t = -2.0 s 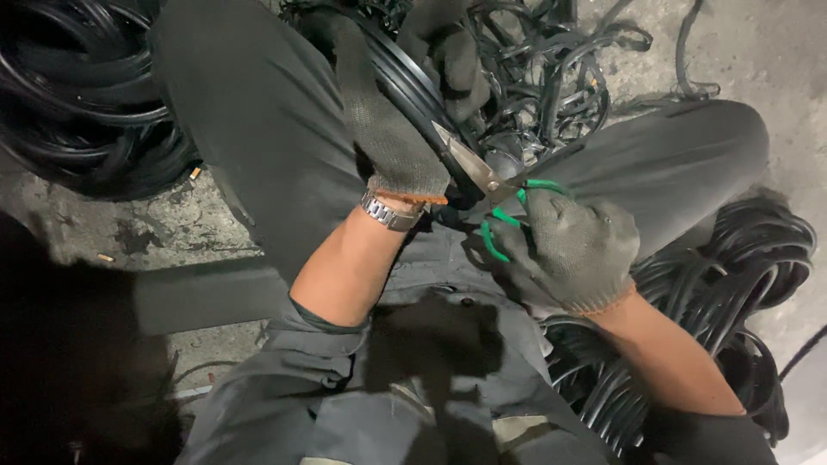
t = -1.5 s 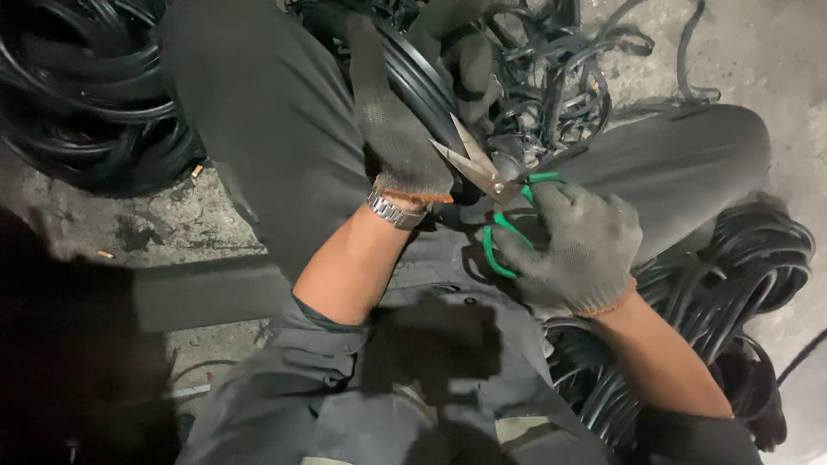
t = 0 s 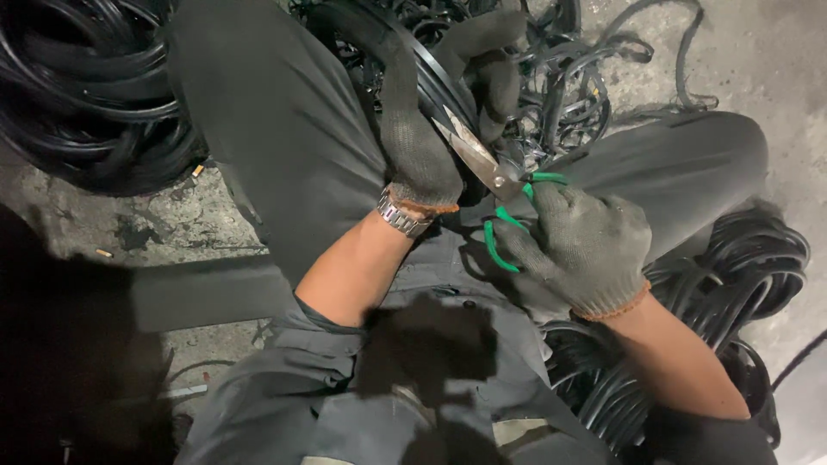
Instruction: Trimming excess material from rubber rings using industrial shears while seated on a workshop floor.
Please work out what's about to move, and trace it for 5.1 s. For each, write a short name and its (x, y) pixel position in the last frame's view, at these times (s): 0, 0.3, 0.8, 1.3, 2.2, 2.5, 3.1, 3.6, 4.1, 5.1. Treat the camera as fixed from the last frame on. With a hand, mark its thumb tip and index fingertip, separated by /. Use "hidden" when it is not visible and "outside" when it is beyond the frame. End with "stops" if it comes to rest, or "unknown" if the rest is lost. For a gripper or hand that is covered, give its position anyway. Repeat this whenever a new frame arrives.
green-handled shears: (499, 182) (500, 178) (494, 180) (505, 172) (501, 169) (498, 170) (497, 171) (506, 172) (567, 134) (493, 208)
black rubber ring: (426, 80) (423, 82) (427, 80) (430, 73) (432, 64) (428, 65) (430, 65) (438, 63) (463, 66) (418, 81)
left hand: (412, 81)/(465, 65) (394, 59)/(493, 56) (434, 116)/(442, 99) (419, 89)/(446, 95) (399, 120)/(433, 131) (382, 151)/(416, 164) (406, 107)/(452, 133) (420, 90)/(469, 129) (444, 74)/(515, 61) (343, 26)/(453, 25)
right hand: (494, 228)/(537, 196) (500, 220)/(540, 191) (486, 223)/(530, 179) (504, 210)/(544, 184) (491, 217)/(531, 179) (492, 215)/(528, 185) (489, 218)/(530, 182) (504, 220)/(532, 205) (543, 168)/(558, 137) (484, 240)/(518, 211)

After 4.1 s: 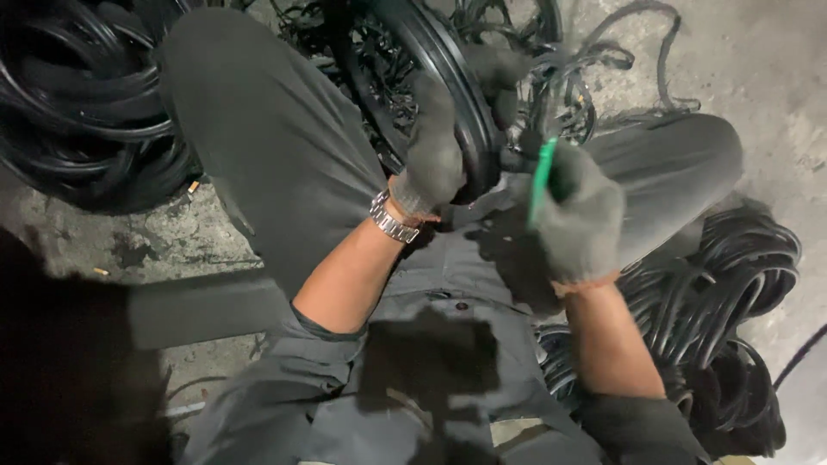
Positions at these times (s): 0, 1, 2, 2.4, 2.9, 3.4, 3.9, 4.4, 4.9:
green-handled shears: (550, 139) (483, 214) (477, 207) (479, 209) (477, 196) (489, 194) (480, 195) stops
black rubber ring: (447, 78) (402, 92) (405, 95) (402, 96) (406, 95) (411, 94) (417, 93) stops
left hand: (428, 86)/(497, 71) (328, 43)/(434, 39) (339, 52)/(444, 35) (334, 55)/(449, 38) (342, 55)/(451, 43) (349, 59)/(455, 45) (403, 101)/(447, 95) (373, 68)/(463, 56) (374, 67)/(476, 60)
right hand: (530, 173)/(542, 142) (475, 245)/(508, 216) (471, 241)/(509, 227) (473, 245)/(506, 220) (469, 231)/(505, 202) (487, 240)/(503, 213) (472, 234)/(509, 205) (482, 236)/(513, 209) (474, 235)/(503, 198)

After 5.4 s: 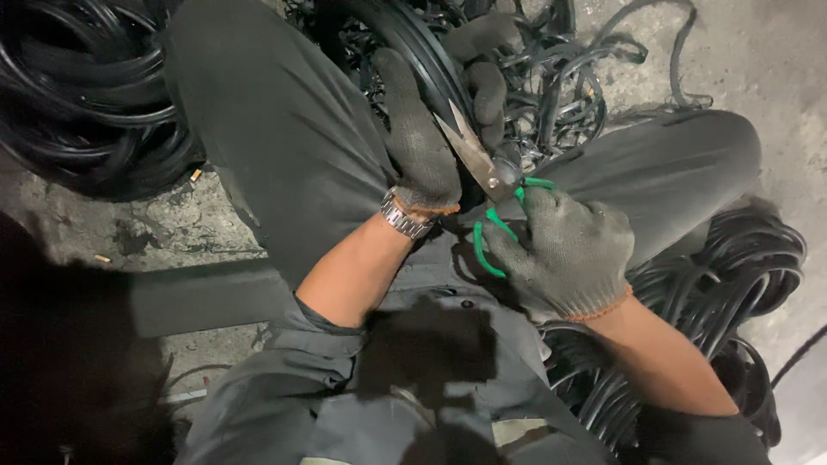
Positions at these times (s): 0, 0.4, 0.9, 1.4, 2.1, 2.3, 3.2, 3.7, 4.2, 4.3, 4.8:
green-handled shears: (492, 182) (499, 180) (497, 174) (506, 170) (585, 136) (526, 144) (488, 205) (488, 200) (494, 201) (494, 200) (496, 193)
black rubber ring: (432, 72) (433, 72) (439, 67) (453, 65) (461, 71) (453, 70) (424, 82) (421, 84) (423, 81) (424, 82) (430, 77)
left hand: (390, 61)/(497, 42) (391, 54)/(500, 44) (456, 99)/(497, 94) (439, 82)/(490, 64) (442, 80)/(509, 59) (448, 96)/(508, 46) (374, 74)/(449, 59) (386, 99)/(425, 88) (369, 45)/(449, 36) (370, 43)/(461, 28) (387, 37)/(485, 24)
right hand: (485, 231)/(523, 196) (500, 225)/(520, 203) (490, 222)/(526, 184) (509, 232)/(514, 203) (555, 163)/(555, 140) (484, 181)/(518, 142) (476, 240)/(510, 215) (477, 237)/(513, 225) (488, 242)/(521, 215) (491, 239)/(522, 220) (487, 231)/(525, 201)

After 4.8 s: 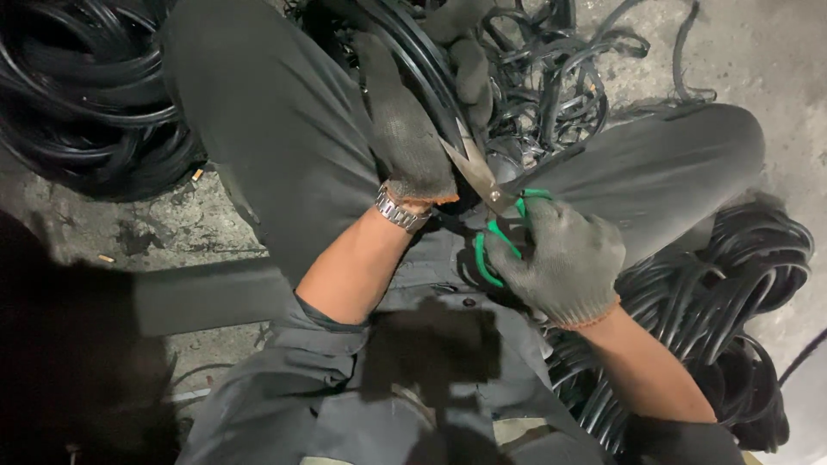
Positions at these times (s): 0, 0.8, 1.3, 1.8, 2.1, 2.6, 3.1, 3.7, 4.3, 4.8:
green-handled shears: (495, 195) (499, 182) (503, 185) (499, 171) (502, 170) (503, 176) (505, 155) (520, 151) (594, 149) (510, 190)
black rubber ring: (426, 80) (433, 76) (446, 73) (446, 68) (447, 65) (447, 67) (450, 61) (452, 60) (469, 67) (416, 103)
left hand: (382, 41)/(480, 26) (392, 53)/(495, 40) (434, 87)/(469, 75) (433, 104)/(456, 80) (431, 87)/(476, 81) (436, 115)/(452, 97) (449, 101)/(488, 100) (455, 88)/(502, 81) (459, 90)/(523, 81) (418, 58)/(513, 9)
right hand: (486, 233)/(524, 202) (504, 247)/(497, 222) (490, 231)/(530, 191) (489, 221)/(531, 183) (506, 235)/(502, 213) (510, 248)/(502, 221) (496, 203)/(542, 173) (522, 199)/(557, 181) (578, 179)/(583, 148) (483, 231)/(499, 190)

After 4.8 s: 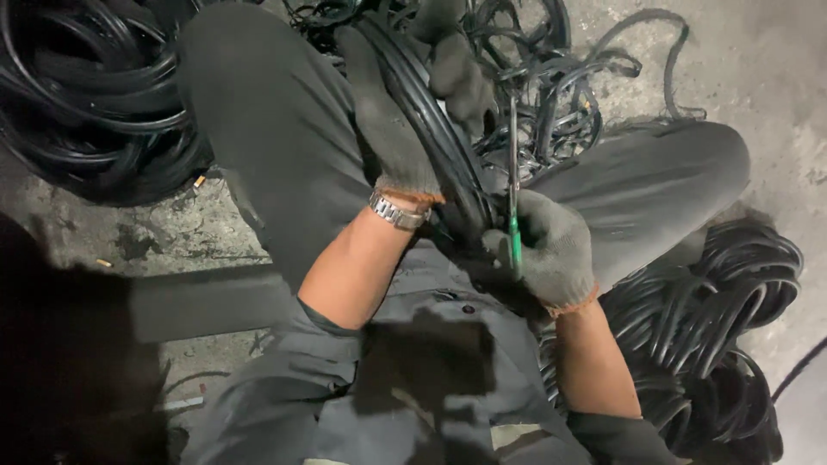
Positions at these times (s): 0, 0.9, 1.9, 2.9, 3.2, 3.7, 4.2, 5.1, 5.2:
green-handled shears: (513, 200) (490, 205) (502, 203) (503, 193) (496, 183) (504, 182) (510, 181) (509, 163) (511, 161)
black rubber ring: (424, 114) (413, 99) (416, 95) (422, 88) (424, 85) (430, 85) (440, 80) stops
left hand: (429, 71)/(521, 26) (361, 166)/(411, 137) (361, 173)/(406, 146) (366, 188)/(405, 159) (362, 193)/(402, 164) (362, 195)/(398, 167) (439, 103)/(473, 79) (422, 75)/(492, 58) (421, 75)/(493, 55)
right hand: (485, 240)/(502, 199) (483, 241)/(518, 207) (512, 268)/(498, 241) (498, 237)/(528, 209) (490, 228)/(529, 190) (503, 229)/(539, 195) (508, 227)/(537, 201) (513, 214)/(544, 179) (518, 209)/(544, 175)

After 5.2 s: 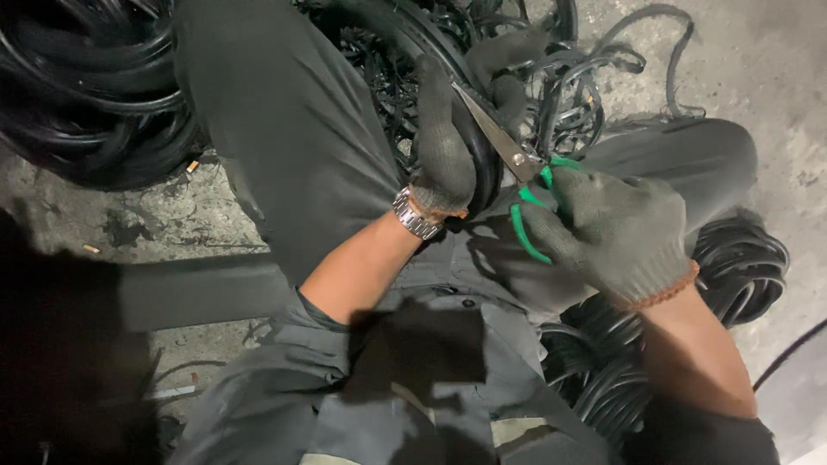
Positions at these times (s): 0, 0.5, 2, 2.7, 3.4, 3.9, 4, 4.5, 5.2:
green-handled shears: (519, 160) (579, 152) (493, 198) (503, 195) (501, 186) (505, 184) (506, 183) (514, 190) (505, 168)
black rubber ring: (450, 72) (465, 82) (424, 86) (427, 88) (441, 85) (443, 82) (441, 82) (455, 80) (452, 68)
left hand: (432, 70)/(505, 53) (445, 84)/(490, 70) (376, 38)/(475, 37) (380, 42)/(479, 38) (420, 64)/(487, 47) (413, 64)/(489, 56) (405, 57)/(500, 50) (420, 58)/(517, 49) (441, 88)/(488, 72)
right hand: (525, 209)/(552, 175) (567, 193)/(576, 164) (482, 238)/(520, 200) (499, 234)/(533, 212) (493, 234)/(531, 196) (500, 229)/(535, 200) (505, 224)/(538, 196) (505, 234)/(534, 200) (499, 214)/(535, 184)

